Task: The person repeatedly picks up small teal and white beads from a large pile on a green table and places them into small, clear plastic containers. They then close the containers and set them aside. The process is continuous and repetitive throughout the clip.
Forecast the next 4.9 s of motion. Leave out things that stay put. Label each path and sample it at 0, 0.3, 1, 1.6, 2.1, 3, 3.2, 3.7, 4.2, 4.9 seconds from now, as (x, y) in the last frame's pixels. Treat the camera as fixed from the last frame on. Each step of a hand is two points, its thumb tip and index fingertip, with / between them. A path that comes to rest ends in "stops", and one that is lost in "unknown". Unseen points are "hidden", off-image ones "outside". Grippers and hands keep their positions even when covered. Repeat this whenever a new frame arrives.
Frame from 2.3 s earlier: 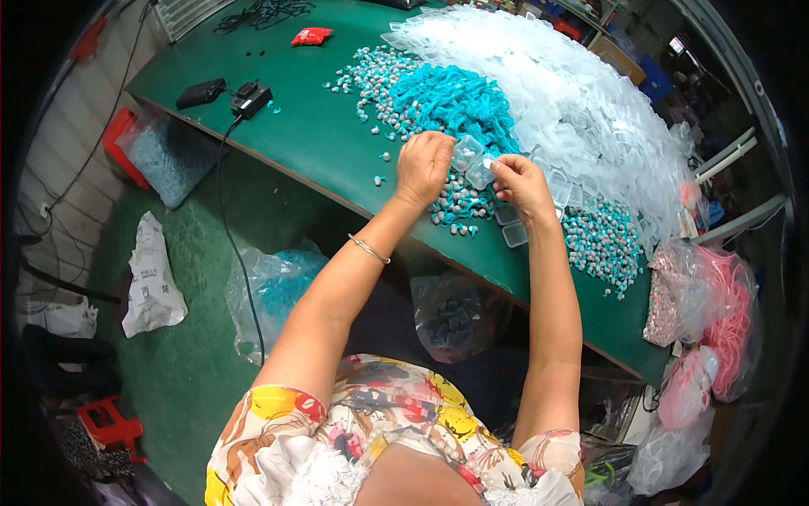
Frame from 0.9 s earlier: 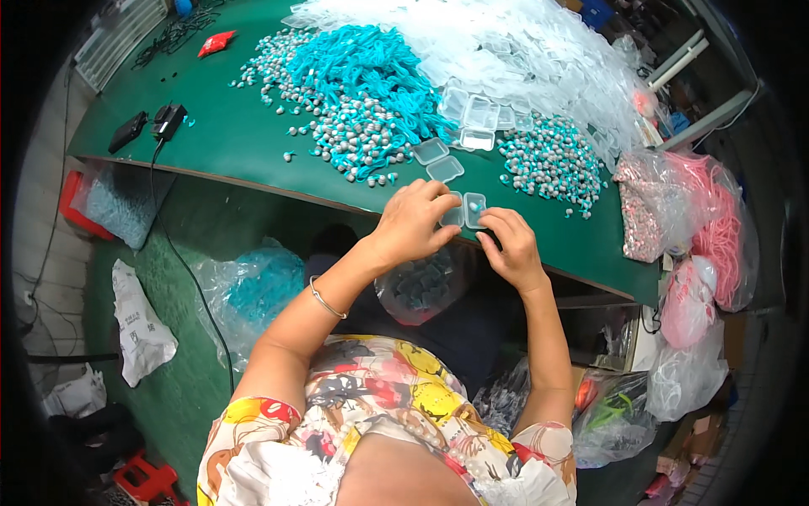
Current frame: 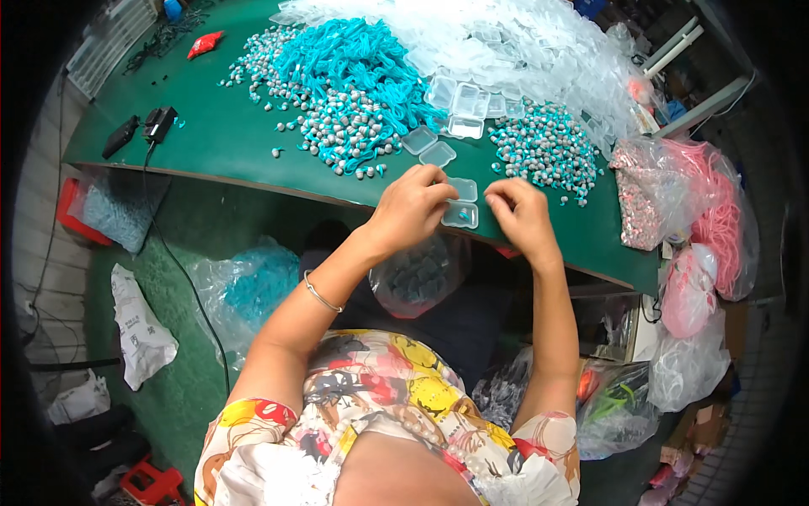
clear hinged plastic container: (460, 204) (470, 202) (465, 199) (466, 202) (466, 199) (472, 202) (471, 201) (467, 199) (474, 201) (461, 223)
coiled teal cord: hidden hidden hidden hidden hidden (472, 153) (481, 198) (465, 209) (471, 210) (462, 225)
teal and white bead: hidden (496, 167) (489, 178) (468, 213) (469, 214) (475, 216) hidden hidden hidden hidden
left hand: (441, 206)/(451, 196) (454, 214)/(464, 205) (448, 212)/(449, 206) (453, 219)/(453, 213) (458, 225)/(460, 209) (460, 229)/(461, 212) (458, 227)/(459, 209) (456, 224)/(460, 197) (459, 224)/(461, 194) (452, 226)/(444, 218)
right hand: (491, 197)/(491, 194) (497, 172)/(500, 164) (490, 185)/(494, 176) (471, 215)/(475, 209) (479, 214)/(477, 208) (481, 159)/(481, 150) (494, 204)/(493, 195) (478, 215)/(475, 203) (483, 193)/(484, 179) (457, 206)/(454, 198)

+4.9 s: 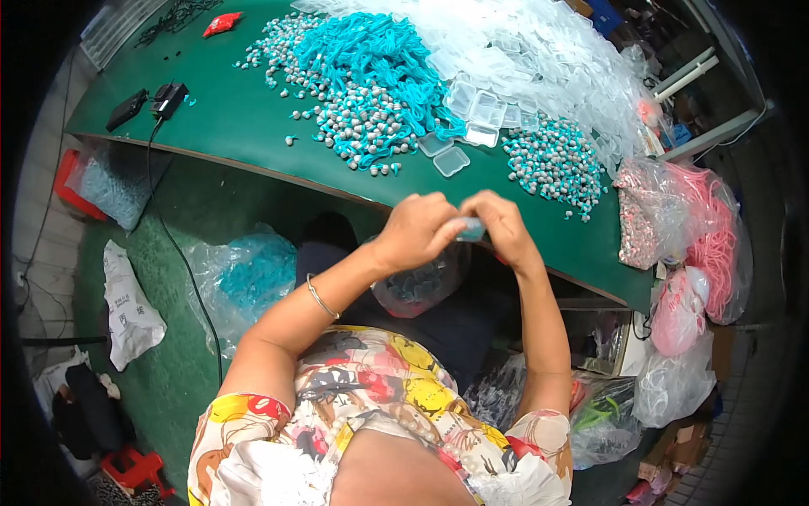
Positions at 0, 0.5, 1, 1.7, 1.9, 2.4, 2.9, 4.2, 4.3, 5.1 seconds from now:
clear hinged plastic container: (444, 153) (450, 179) (453, 190) (453, 190) (458, 190) (457, 194) (457, 195) (454, 194) (453, 192) (455, 204)
coiled teal cord: hidden (460, 171) (460, 171) (460, 171) (460, 171) (460, 171) (460, 171) (439, 197) (439, 198) (453, 206)
teal and white bead: hidden hidden hidden hidden (492, 186) (487, 186) (463, 210) hidden hidden (462, 214)
left hand: (459, 230)/(452, 222) (401, 181)/(405, 168) (409, 174)/(404, 174) (438, 191)/(442, 186) (447, 202)/(450, 198) (449, 216)/(446, 200) (449, 219)/(445, 202) (449, 218)/(449, 175) (448, 219)/(448, 182) (446, 218)/(439, 194)
right hand: (467, 211)/(464, 204) (461, 205)/(463, 200) (489, 197)/(491, 193) (507, 188)/(508, 183) (499, 189)/(500, 185) (487, 192)/(489, 187) (478, 197)/(473, 189) (468, 199)/(462, 194) (466, 197)/(460, 190) (470, 202)/(472, 190)

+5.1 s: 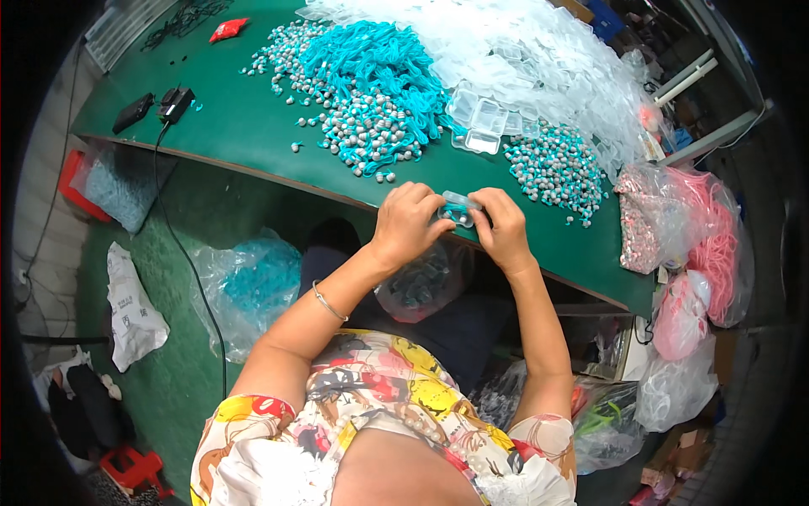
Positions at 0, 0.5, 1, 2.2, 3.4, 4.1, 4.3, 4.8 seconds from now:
clear hinged plastic container: (458, 210) (460, 212) (470, 274) hidden hidden hidden hidden hidden
clear hinged plastic container: (485, 130) (485, 130) (487, 131) (456, 200) stops
coiled teal cord: hidden hidden hidden hidden hidden (475, 162) (460, 203) (459, 211)
teal and white bead: hidden hidden hidden (506, 146) (463, 217) stops
left hand: (449, 223)/(442, 200) (453, 219)/(447, 204) (470, 281)/(461, 264) (417, 195)/(419, 187) (455, 230)/(455, 200) (453, 230)/(453, 198) (452, 228)/(450, 182) (451, 228)/(450, 200)
right hand: (472, 208)/(475, 196) (462, 219)/(465, 203) (493, 154)/(498, 144) (509, 153)/(515, 149) (462, 140)/(465, 134) (483, 178)/(486, 170) (473, 211)/(476, 203) (473, 195)/(472, 183)

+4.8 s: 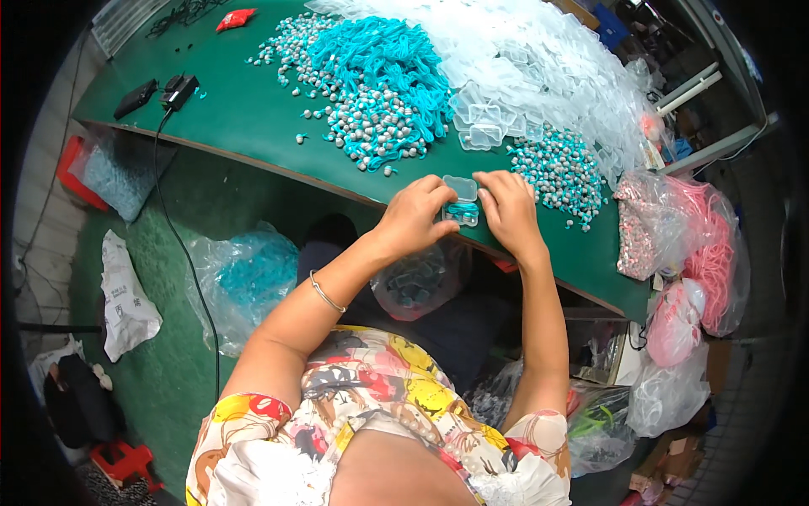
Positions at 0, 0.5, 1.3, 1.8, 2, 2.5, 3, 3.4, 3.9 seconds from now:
clear hinged plastic container: (460, 202) (462, 210) (460, 210) (459, 214) (459, 214) (461, 223) (461, 262) hidden hidden
clear hinged plastic container: hidden hidden hidden hidden hidden hidden (493, 123) (508, 153) (484, 198)
left hand: (453, 227)/(453, 199) (454, 225)/(452, 186) (448, 225)/(442, 202) (439, 229)/(442, 209) (438, 230)/(442, 207) (450, 231)/(453, 212) (457, 267)/(447, 256) (444, 261)/(444, 255) (389, 189)/(393, 180)
right hand: (476, 195)/(476, 183) (476, 208)/(474, 191) (467, 227)/(471, 197) (466, 228)/(469, 199) (466, 228)/(470, 199) (462, 233)/(465, 211) (486, 135)/(495, 102) (513, 148)/(517, 133) (481, 224)/(484, 213)

